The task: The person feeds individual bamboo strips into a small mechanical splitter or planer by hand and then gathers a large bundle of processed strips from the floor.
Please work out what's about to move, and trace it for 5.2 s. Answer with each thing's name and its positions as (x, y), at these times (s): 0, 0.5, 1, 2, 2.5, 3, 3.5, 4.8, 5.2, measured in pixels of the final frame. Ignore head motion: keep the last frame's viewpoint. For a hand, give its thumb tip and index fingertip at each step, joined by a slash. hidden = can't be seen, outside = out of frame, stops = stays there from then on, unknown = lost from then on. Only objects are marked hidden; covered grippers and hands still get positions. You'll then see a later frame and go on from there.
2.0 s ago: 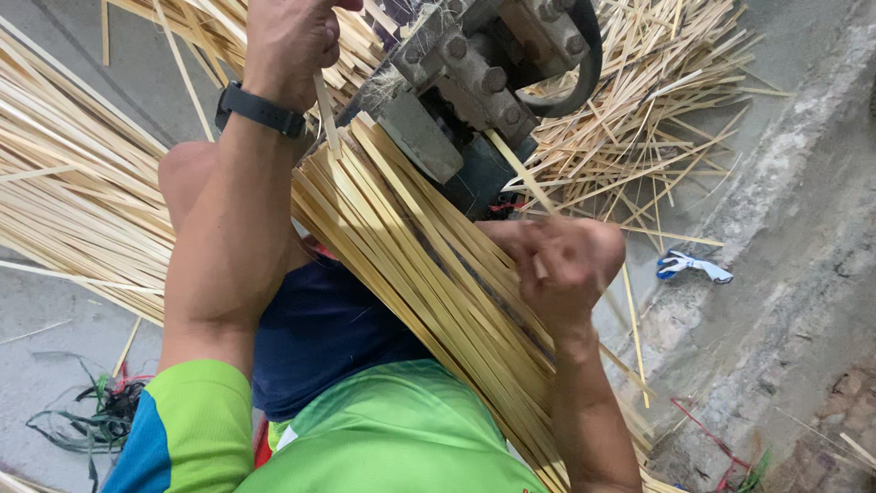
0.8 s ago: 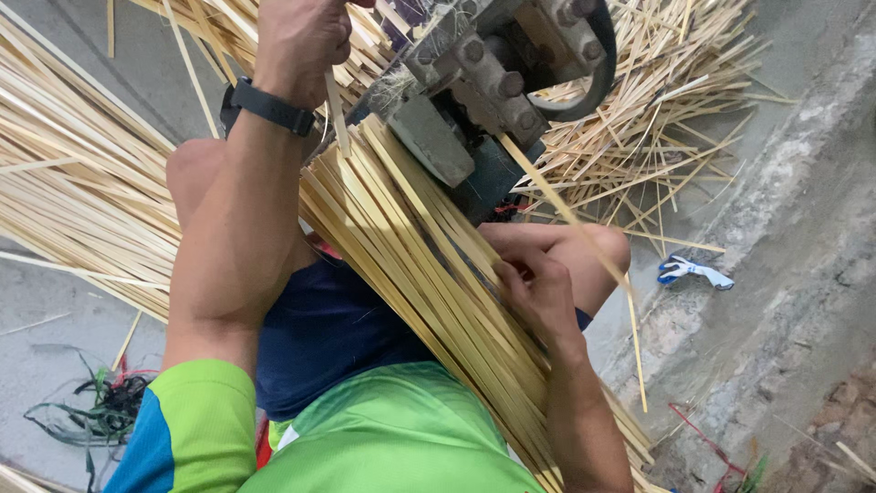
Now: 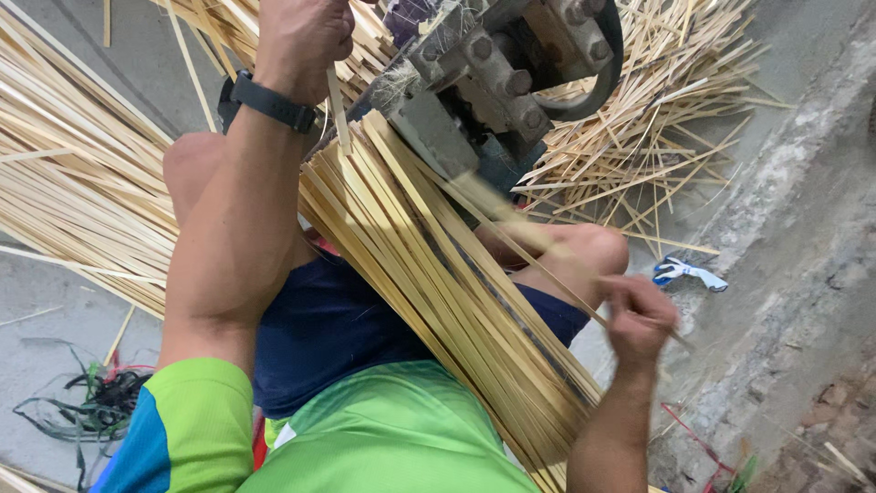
bunch of thin bamboo strips: (334, 93) (337, 96) (337, 97) (339, 91) (337, 90) (332, 88) (334, 80) (162, 76) (239, 110)
pale bamboo strip: (561, 253) (565, 210) hidden hidden hidden hidden hidden hidden hidden
pale bamboo strip: (527, 256) (527, 256) (600, 237) (532, 148) hidden hidden hidden hidden hidden
pale bamboo strip: hidden hidden hidden (511, 275) (525, 272) (558, 264) (572, 251) (561, 4) outside
left hand: outside/(340, 7) outside/(348, 10) (351, 1)/(338, 19) outside/(333, 17) outside/(337, 20) (336, 1)/(327, 18) outside/(325, 9) (214, 51)/(260, 72) (282, 114)/(314, 121)
right hand: (607, 277)/(608, 280) (535, 222)/(544, 211) (613, 268)/(607, 270) (505, 275)/(511, 267) (519, 273)/(528, 267) (584, 274)/(592, 287) (626, 282)/(626, 269) (781, 203)/(724, 224) (733, 205)/(701, 202)

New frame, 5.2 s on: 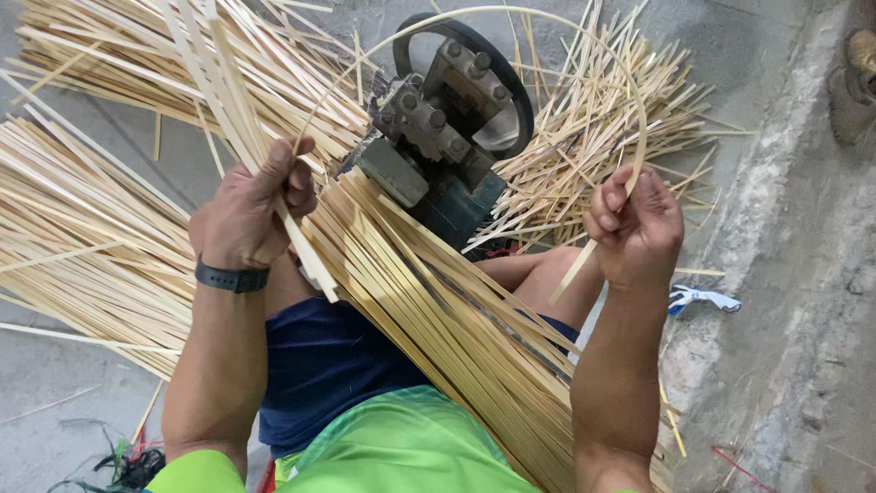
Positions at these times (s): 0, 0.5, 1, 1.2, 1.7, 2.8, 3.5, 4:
bunch of thin bamboo strips: (249, 144) (194, 135) (241, 88) hidden hidden hidden hidden hidden
pale bamboo strip: (513, 10) (227, 82) hidden hidden hidden hidden hidden hidden
pale bamboo strip: hidden hidden (510, 266) (557, 252) (535, 229) hidden hidden hidden
left hand: (280, 143)/(307, 150) (238, 121)/(243, 102) (218, 53)/(221, 74) (228, 32)/(240, 55) (272, 39)/(284, 57) (283, 46)/(279, 68) (298, 60)/(287, 75) (300, 56)/(291, 74)
right hand: (651, 176)/(625, 178) (551, 253)/(552, 241) (522, 282)/(521, 279) (578, 271)/(578, 272) (530, 230)/(534, 220) (545, 239)/(549, 230) (556, 267)/(558, 254) (573, 250)/(580, 235)

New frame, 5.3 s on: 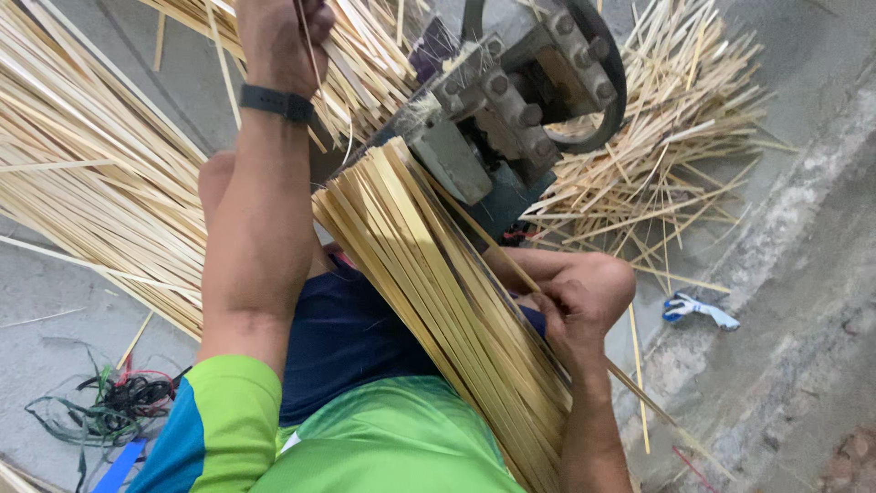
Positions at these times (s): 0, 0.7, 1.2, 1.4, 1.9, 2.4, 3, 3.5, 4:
small bunch of bamboo strips: hidden (309, 56) (323, 75) (328, 69) (332, 86) (339, 92) (339, 93) (354, 97) hidden
pale bamboo strip: (550, 301) (629, 282) (616, 237) (616, 237) hidden hidden hidden hidden hidden
pale bamboo strip: hidden (533, 286) (531, 274) (544, 272) (618, 271) (565, 202) hidden hidden hidden
dark bamboo strip: (500, 294) (500, 294) (500, 294) (500, 294) (500, 294) (509, 277) (592, 272) (607, 256) (555, 191)
right hand: (538, 293)/(540, 287) (610, 270)/(624, 259) (532, 256)/(541, 240) (548, 276)/(546, 271) (614, 261)/(618, 260) (517, 283)/(517, 273) (599, 284)/(599, 275) (589, 251)/(599, 234) (580, 244)/(590, 229)

